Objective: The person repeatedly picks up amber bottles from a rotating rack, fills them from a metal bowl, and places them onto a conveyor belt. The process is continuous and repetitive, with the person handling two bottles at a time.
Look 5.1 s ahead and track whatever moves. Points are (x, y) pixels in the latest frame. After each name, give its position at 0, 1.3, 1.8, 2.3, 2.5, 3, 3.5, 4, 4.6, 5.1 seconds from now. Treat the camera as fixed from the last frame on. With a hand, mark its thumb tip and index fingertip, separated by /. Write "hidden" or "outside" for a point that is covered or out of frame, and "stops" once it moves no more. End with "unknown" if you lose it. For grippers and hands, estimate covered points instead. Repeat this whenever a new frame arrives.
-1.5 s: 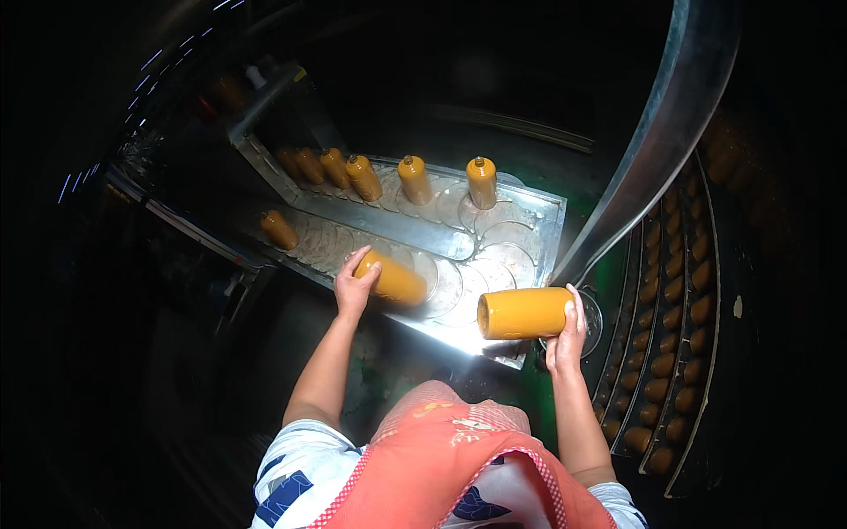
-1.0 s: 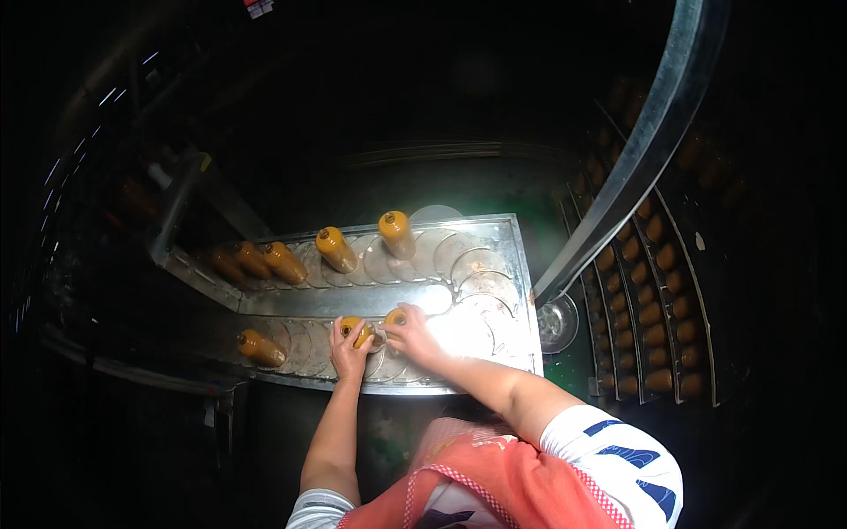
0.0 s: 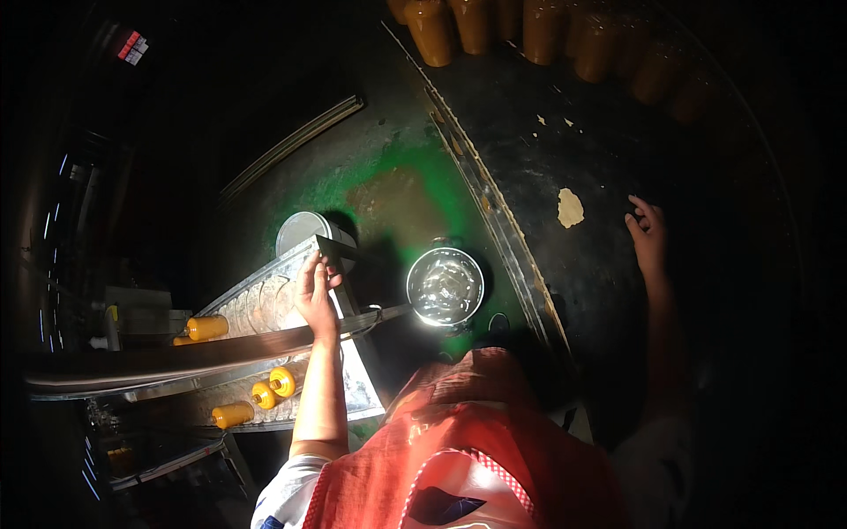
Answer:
amber bottle: hidden outside outside outside outside outside (369, 18) (452, 192) (482, 233) (275, 303)
amber bottle: (430, 29) (430, 29) (430, 29) (430, 29) (430, 29) (435, 23) (431, 52) (411, 291) (363, 288) (231, 336)
left hand: (319, 268)/(315, 252) (280, 177)/(276, 171) outside outside outside outside outside (426, 175)/(418, 198) (440, 227)/(427, 249) (231, 311)/(233, 324)
right hand: (629, 215)/(630, 197) (600, 164)/(588, 147) (574, 128)/(581, 123) (568, 87)/(566, 83) (568, 79)/(566, 77) outside (391, 34)/(409, 29) (356, 286)/(385, 269) (300, 286)/(329, 271) (189, 331)/(183, 342)

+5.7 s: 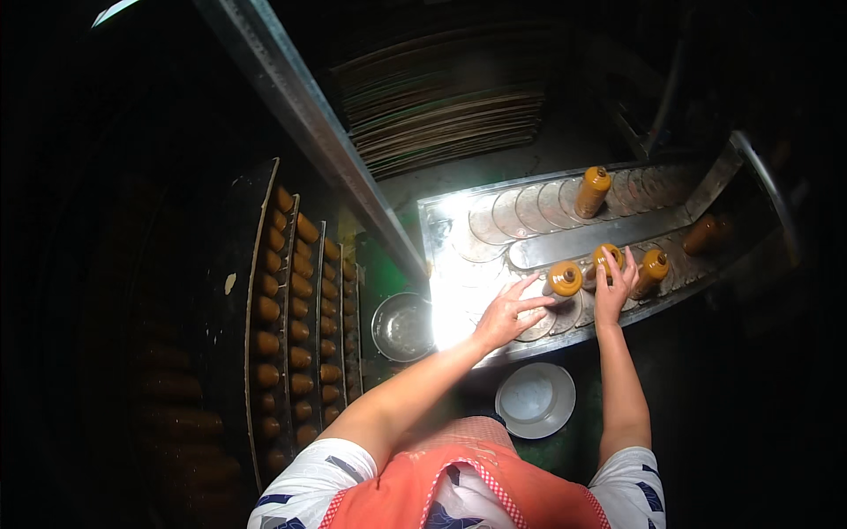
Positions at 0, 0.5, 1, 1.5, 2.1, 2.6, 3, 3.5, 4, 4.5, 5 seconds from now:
amber bottle: (605, 262) (692, 236) (692, 236) (692, 236) (692, 236) (692, 236) hidden hidden hidden hidden hidden
amber bottle: (211, 464) (211, 464) (206, 469) (281, 370) (291, 315) (459, 304) (599, 262) (599, 348) stops
amber bottle: (192, 414) (192, 414) (200, 414) (289, 308) (332, 288) (593, 269) (633, 247) (648, 334) stops
amber bottle: (207, 491) (207, 491) (207, 491) (207, 491) hidden hidden hidden hidden (202, 495) (216, 483) (276, 341)
amber bottle: (192, 449) (192, 449) (192, 449) (192, 449) hidden hidden hidden hidden (177, 464) (216, 416) (305, 293)
left hand: (543, 317)/(551, 301) (176, 491)/(164, 485) (196, 480)/(180, 471) (259, 375)/(271, 359) (295, 311)/(309, 303) (433, 272)/(438, 259) (594, 282)/(601, 265) (312, 437)/(312, 428) (189, 499)/(172, 491) (185, 490)/(176, 479) (264, 350)/(271, 339)
right hand: (603, 270)/(605, 251) (191, 455)/(171, 447) (179, 424)/(167, 411) (292, 298)/(282, 308) (336, 269)/(313, 279) (599, 259)/(608, 247) (618, 252)/(622, 236) (354, 404)/(341, 397) (180, 480)/(162, 477) (190, 417)/(184, 397) (289, 310)/(280, 314)

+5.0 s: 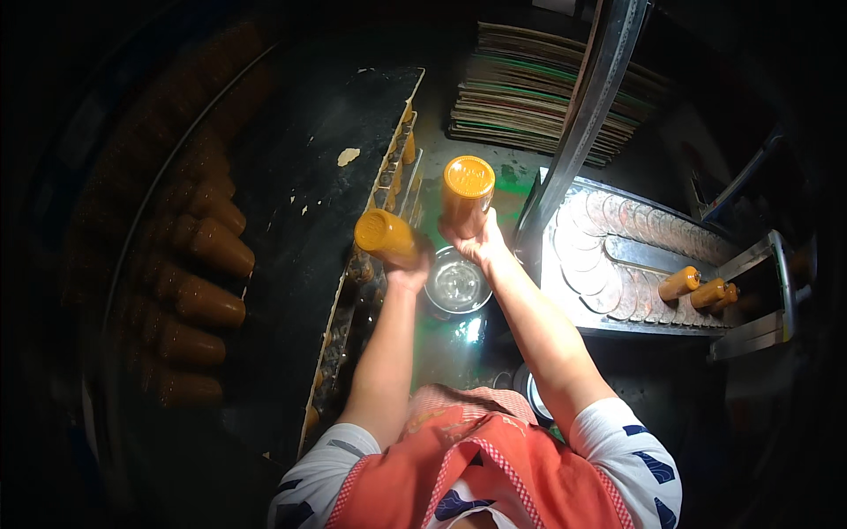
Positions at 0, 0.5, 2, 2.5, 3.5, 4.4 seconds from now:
amber bottle: (388, 238) (421, 235) (703, 281) stops
amber bottle: (467, 194) (541, 252) (720, 283) stops
amber bottle: (189, 389) (189, 389) (189, 389) (201, 407) (417, 218) (646, 254)
amber bottle: (209, 303) (209, 303) (209, 303) (238, 303) (491, 188) (662, 257)
left hand: (385, 241)/(404, 229) (452, 222)/(475, 220) (177, 414)/(152, 404) (183, 416)/(157, 403) (429, 215)/(448, 207) (665, 264)/(670, 253)
right hand: (482, 198)/(456, 200) (609, 238)/(591, 231) (222, 334)/(190, 313) (212, 310)/(198, 285) (518, 175)/(493, 173) (669, 254)/(676, 244)

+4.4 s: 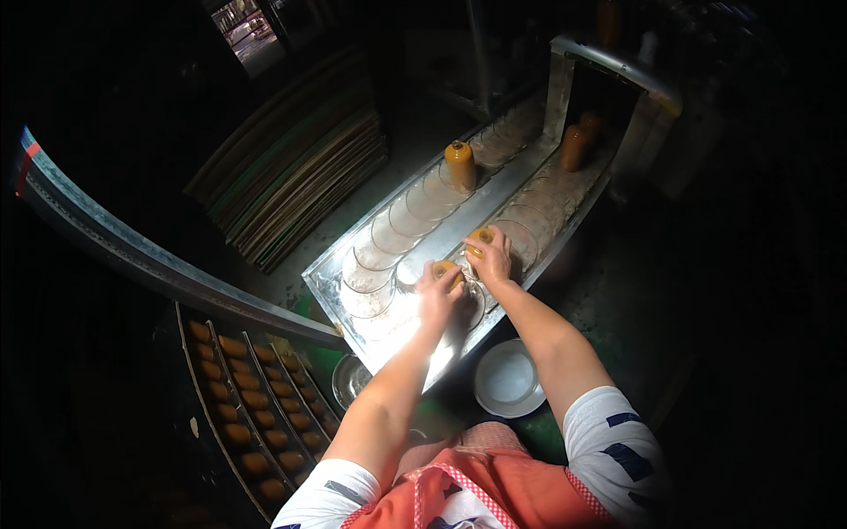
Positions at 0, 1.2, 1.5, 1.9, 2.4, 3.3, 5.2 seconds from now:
amber bottle: (447, 276) (580, 176) (580, 176) (580, 176) (580, 176) (580, 176) hidden
amber bottle: (480, 242) (597, 161) (597, 161) (597, 161) (597, 161) (597, 161) hidden
amber bottle: hidden outside outside (259, 518) (256, 417) (319, 376) hidden
amber bottle: hidden outside outside (219, 462) (242, 387) (500, 263) hidden
left hand: (461, 287)/(459, 268) outside outside (236, 528)/(234, 511) (266, 414)/(268, 403) (286, 347)/(306, 335) outside
right hand: (468, 256)/(465, 239) outside outside/(185, 527) (227, 426)/(230, 422) (261, 370)/(253, 386) (523, 246)/(526, 231) outside

